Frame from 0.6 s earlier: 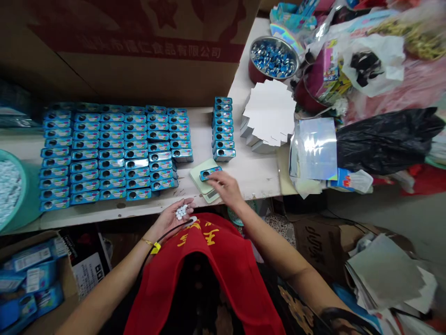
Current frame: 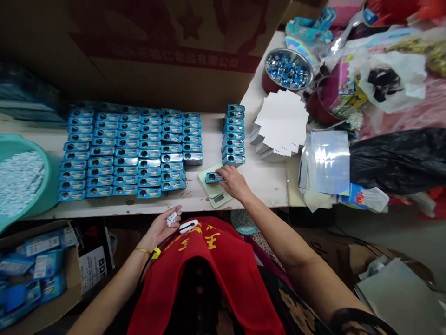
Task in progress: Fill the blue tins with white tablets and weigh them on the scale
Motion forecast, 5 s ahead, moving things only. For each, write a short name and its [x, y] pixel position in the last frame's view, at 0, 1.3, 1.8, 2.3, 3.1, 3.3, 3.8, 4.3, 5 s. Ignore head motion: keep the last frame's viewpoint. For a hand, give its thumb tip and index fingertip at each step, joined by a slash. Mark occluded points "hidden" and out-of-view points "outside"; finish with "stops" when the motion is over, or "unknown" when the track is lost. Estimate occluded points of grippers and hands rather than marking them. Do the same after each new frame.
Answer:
blue tin: [215, 177] [192, 163] stops
blue tin: [235, 159] [222, 176] [240, 177] [240, 177] [240, 177] [240, 177] [240, 177] [217, 185] [221, 186]
pale green digital scale: [215, 187] [215, 185] [220, 186] [232, 186] stops
handful of white tablets: [171, 219] hidden hidden [209, 191] [201, 204] [203, 205] [202, 206] [203, 189] [205, 189]
left hand: [176, 210]/[180, 207] [201, 185]/[200, 184] [213, 189]/[211, 188] [214, 186]/[216, 184] [204, 198]/[210, 194] [207, 200]/[212, 195] [204, 196]/[209, 196] [204, 180]/[207, 180] [208, 179]/[211, 178]
right hand: [219, 180]/[214, 171] [222, 182]/[217, 181] [236, 185]/[232, 181] [259, 189]/[257, 183] [223, 216]/[217, 214] [233, 204]/[228, 200] [240, 189]/[242, 178] [229, 188]/[221, 176] [224, 191]/[214, 181]

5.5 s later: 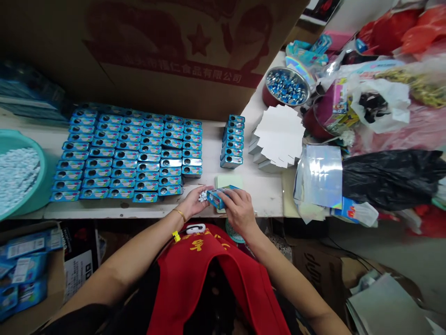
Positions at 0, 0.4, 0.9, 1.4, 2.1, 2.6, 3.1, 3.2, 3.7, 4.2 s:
blue tin: [217, 199] [230, 192] [237, 188] [237, 188] [237, 188] [237, 188] [237, 188] [238, 188] [227, 193] [225, 196]
handful of white tablets: [203, 196] [205, 198] [194, 207] [196, 216] [191, 212] [199, 203] [206, 195] [207, 194] stops
left hand: [207, 187]/[212, 187] [207, 190]/[211, 189] [196, 199]/[201, 196] [200, 206]/[203, 207] [197, 204]/[198, 204] [215, 192]/[213, 191] [215, 190]/[213, 190] [211, 189]/[211, 190] [209, 186]/[211, 188] [213, 186]/[214, 189]
right hand: [229, 204]/[220, 192] [237, 198]/[235, 187] [249, 199]/[258, 185] [204, 216]/[201, 212] [234, 211]/[230, 208] [252, 202]/[251, 196] [251, 199]/[251, 192] [247, 198]/[248, 189] [237, 200]/[234, 187] [236, 203]/[231, 190]

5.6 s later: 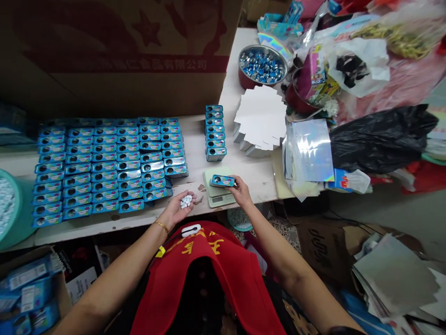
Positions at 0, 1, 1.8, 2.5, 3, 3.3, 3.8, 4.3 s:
blue tin: [223, 181] [223, 181] [187, 185] [176, 179] stops
blue tin: [216, 152] [216, 152] [216, 152] [214, 152] [215, 178] stops
handful of white tablets: [186, 201] [178, 213] [159, 223] [163, 219] [169, 214] [169, 213] stops
left hand: [188, 192]/[191, 193] [181, 207]/[184, 201] [162, 215]/[164, 209] [167, 212]/[169, 206] [172, 207]/[175, 200] stops
right hand: [228, 186]/[229, 176] [240, 186]/[246, 172] [192, 190]/[187, 180] [213, 155]/[211, 155] [215, 182]/[213, 184] [232, 181]/[228, 177] [234, 183]/[233, 172] [230, 178]/[227, 177]

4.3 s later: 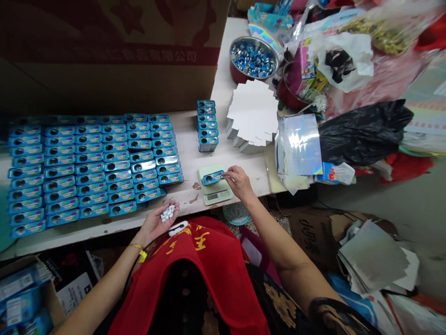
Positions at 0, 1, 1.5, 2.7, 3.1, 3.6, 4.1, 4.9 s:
blue tin: [213, 178] [214, 177] [214, 177] [213, 177] [189, 186] [172, 188] stops
blue tin: [208, 140] [208, 140] [208, 140] [208, 140] [208, 140] [207, 143] [208, 174] [216, 178]
handful of white tablets: [167, 213] [177, 217] [188, 203] [179, 206] [154, 226] [149, 225] [157, 218] [163, 216]
left hand: [169, 207]/[172, 201] [182, 206]/[183, 206] [191, 194]/[194, 191] [181, 196]/[185, 196] [159, 214]/[160, 213] [154, 214]/[155, 213] [161, 208]/[163, 208] [165, 207]/[170, 203]
right hand: [224, 176]/[222, 175] [186, 215]/[184, 214] [199, 197]/[194, 196] [211, 184]/[209, 171] [195, 192]/[190, 181] [203, 151]/[201, 146] [211, 177]/[211, 179] [233, 178]/[229, 177]

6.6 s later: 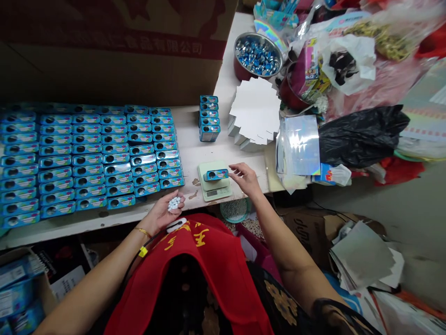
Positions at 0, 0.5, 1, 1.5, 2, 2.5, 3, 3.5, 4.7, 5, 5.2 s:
blue tin: [217, 174] [217, 174] [217, 175] [196, 191] [199, 192] [177, 199] [173, 193] stops
blue tin: [210, 129] [210, 129] [210, 129] [210, 129] [210, 129] [210, 129] [210, 129] [207, 134] [216, 174] stops
handful of white tablets: [174, 204] [169, 208] [173, 207] [179, 197] [179, 199] [152, 222] [164, 210] [155, 223] [166, 215] [169, 214] [170, 213]
left hand: [179, 193]/[181, 195] [172, 201]/[177, 195] [177, 200]/[182, 194] [181, 185]/[184, 187] [180, 187]/[185, 188] [158, 210]/[160, 211] [169, 202]/[168, 202] [162, 212]/[164, 209] [168, 206]/[174, 200] [170, 206]/[175, 200] [173, 203]/[179, 198]
right hand: [229, 174]/[228, 167] [225, 180]/[225, 167] [222, 179]/[223, 166] [205, 197]/[200, 185] [205, 198]/[200, 186] [182, 204]/[178, 193] [207, 152]/[205, 143] [213, 139]/[213, 129] [242, 183]/[241, 177] [232, 185]/[235, 172] [229, 182]/[230, 172]

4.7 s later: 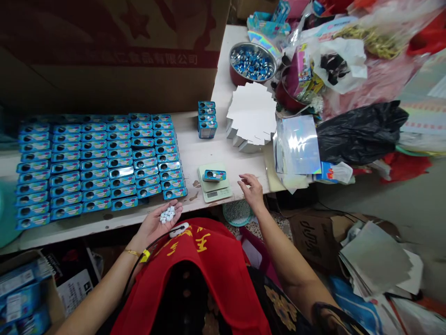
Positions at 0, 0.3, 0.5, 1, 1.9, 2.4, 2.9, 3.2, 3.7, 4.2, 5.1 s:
blue tin: [215, 175] [215, 175] [215, 175] [214, 176] [214, 171] [218, 179] [219, 177] [219, 177] [220, 178] [157, 215] [153, 203]
handful of white tablets: [167, 215] [169, 214] [171, 212] [182, 198] [192, 182] [175, 201] [173, 208] [175, 209] [172, 210] [140, 234] [141, 235]
left hand: [169, 206]/[174, 200] [170, 206]/[176, 200] [173, 203]/[179, 198] [182, 188]/[189, 186] [193, 172]/[195, 172] [177, 192]/[181, 189] [175, 200]/[181, 194] [177, 200]/[184, 194] [174, 202]/[179, 197] [145, 226]/[146, 224] [144, 226]/[145, 222]
right hand: [240, 182]/[239, 176] [230, 184]/[234, 172] [227, 181]/[228, 172] [218, 181]/[219, 171] [221, 177]/[219, 166] [224, 185]/[227, 171] [251, 176]/[252, 170] [252, 176]/[251, 172] [226, 185]/[228, 170] [165, 219]/[159, 207] [211, 134]/[215, 126]

